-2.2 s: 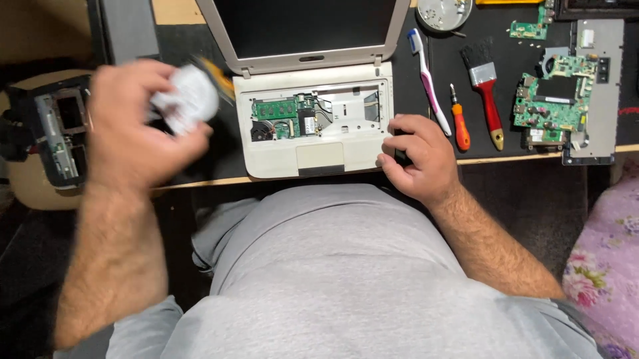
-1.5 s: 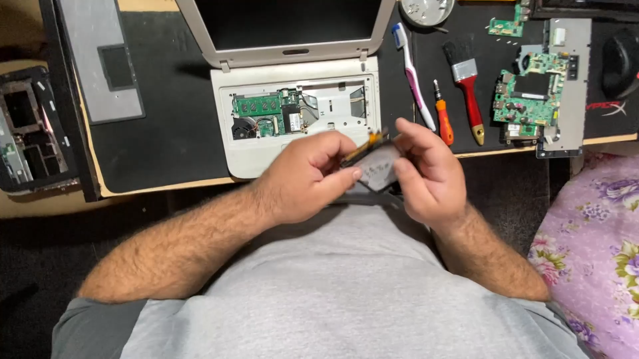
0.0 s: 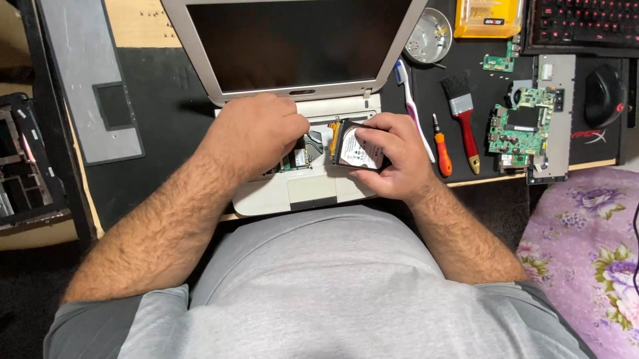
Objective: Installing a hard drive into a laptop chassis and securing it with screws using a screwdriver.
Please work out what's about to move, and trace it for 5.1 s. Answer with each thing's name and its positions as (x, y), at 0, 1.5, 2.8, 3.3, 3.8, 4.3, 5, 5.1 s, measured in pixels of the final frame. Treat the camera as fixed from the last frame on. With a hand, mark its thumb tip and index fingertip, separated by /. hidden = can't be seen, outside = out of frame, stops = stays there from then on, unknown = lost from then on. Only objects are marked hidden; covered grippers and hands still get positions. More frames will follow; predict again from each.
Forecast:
2.5-inch hard drive in black caddy: (359, 146) (356, 147) (331, 142) (331, 141) (332, 141) stops
right hand: (347, 168)/(357, 131) (345, 172)/(353, 137) (337, 166)/(329, 143) (347, 160)/(339, 143) (350, 157)/(349, 143) (350, 149)/(351, 144) stops

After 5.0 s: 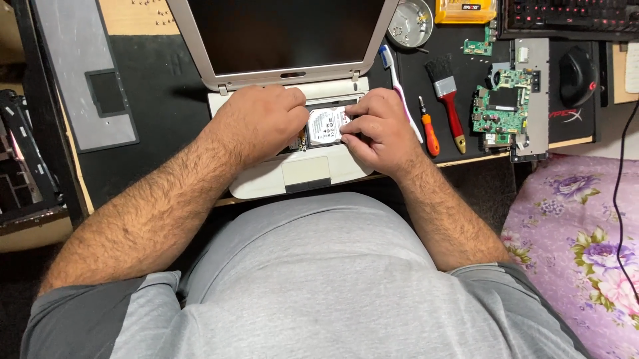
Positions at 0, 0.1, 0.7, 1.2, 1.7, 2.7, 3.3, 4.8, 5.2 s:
2.5-inch hard drive in black caddy: (329, 125) (328, 125) (328, 124) (327, 122) hidden hidden (306, 116) stops
orange and red screwdriver: (428, 130) (428, 130) (428, 130) (428, 130) (428, 130) (428, 130) (429, 124) (324, 117) (325, 117)
left hand: (295, 118)/(291, 119) (295, 117)/(288, 118) (294, 115)/(285, 117) (268, 116)/(260, 117) (273, 125)/(264, 129) (278, 132)/(272, 127) (277, 136)/(276, 129) (271, 137)/(280, 132) (271, 131)/(280, 129)
right hand: (341, 133)/(343, 129) (342, 134)/(343, 130) (342, 134)/(343, 129) (338, 137)/(345, 129) (300, 118)/(301, 114) (299, 119)/(301, 113) (425, 142)/(429, 116) (306, 118)/(307, 113) (308, 116)/(310, 112)

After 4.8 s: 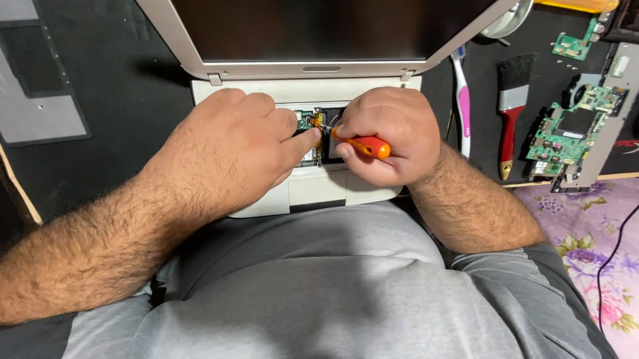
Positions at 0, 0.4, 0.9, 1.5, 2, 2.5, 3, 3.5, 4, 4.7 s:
orange and red screwdriver: (359, 143) (362, 142) (360, 141) (361, 138) (360, 137) (362, 137) (358, 141) (362, 138) (370, 136) (419, 139)
left hand: (283, 148)/(296, 142) (284, 140)/(297, 139) (286, 140)/(298, 138) (292, 139)/(281, 147) (296, 139)/(287, 136) (272, 138)/(280, 140) (287, 131)/(273, 139) (281, 133)/(269, 142) (285, 136)/(286, 134) (291, 129)/(275, 132)
right hand: (337, 145)/(340, 136) (341, 142)/(344, 136) (337, 139)/(341, 134) (337, 137)/(341, 131) (338, 137)/(341, 131) (339, 135)/(343, 129) (336, 142)/(338, 137) (339, 135)/(342, 132) (345, 135)/(351, 132) (398, 141)/(397, 128)

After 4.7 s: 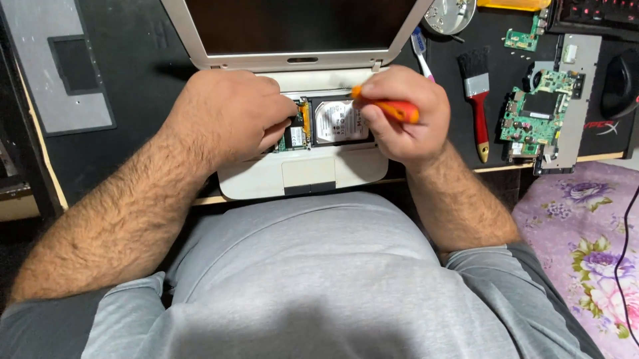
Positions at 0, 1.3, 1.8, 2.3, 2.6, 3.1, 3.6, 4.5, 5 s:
orange and red screwdriver: (384, 105) (384, 145) (395, 145) stops
left hand: (283, 118)/(270, 122) (290, 127)/(273, 122) (89, 54)/(92, 57) outside outside (176, 68)/(180, 66) (208, 89)/(199, 81) outside (84, 3)/(103, 15)
right hand: (367, 108)/(365, 98) (362, 155)/(363, 149) (366, 158)/(372, 148) (372, 159)/(378, 148) (372, 159)/(378, 150) (367, 164)/(377, 151) (367, 162)/(377, 151) stops

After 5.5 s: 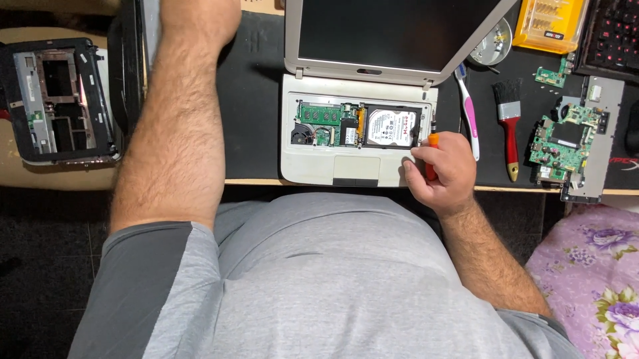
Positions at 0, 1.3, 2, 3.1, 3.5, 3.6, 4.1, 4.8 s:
orange and red screwdriver: (432, 153) (413, 137) (422, 135) (429, 112) (385, 96) (385, 94) (376, 95) (377, 95)
tiny screw: hidden (374, 98) (384, 95) (386, 110) hidden hidden hidden hidden
right hand: (407, 161)/(413, 152) (403, 150)/(412, 137) (410, 146)/(422, 135) (413, 125)/(469, 98) (386, 102)/(402, 82) (383, 100)/(399, 80) (376, 99)/(385, 84) (378, 96)/(383, 83)

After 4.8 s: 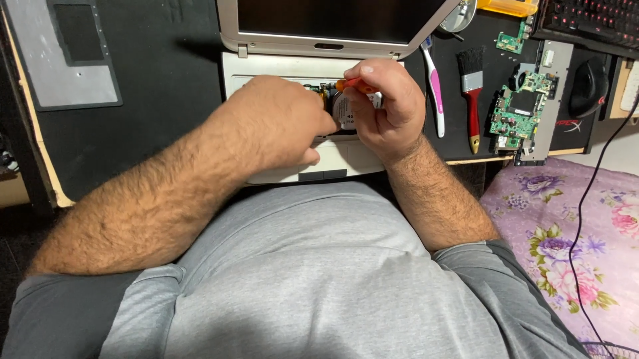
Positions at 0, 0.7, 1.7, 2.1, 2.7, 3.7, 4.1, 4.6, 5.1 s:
orange and red screwdriver: (354, 85) (355, 88) (365, 96) (383, 93) (375, 98) (364, 85) (361, 84) (357, 86) (355, 89)
left hand: (316, 157)/(312, 139) (320, 149)/(310, 137) (319, 99)/(306, 97) (333, 103)/(328, 98) (328, 110)/(314, 101) (306, 107)/(286, 99) (308, 112)/(287, 104) (318, 95)/(300, 90) (300, 88)/(303, 92)
right hand: (353, 84)/(363, 72) (354, 90)/(358, 78) (364, 100)/(378, 84) (384, 94)/(409, 80) (374, 102)/(396, 84) (359, 89)/(377, 74) (357, 91)/(374, 77) (355, 90)/(369, 81) (356, 92)/(366, 91)

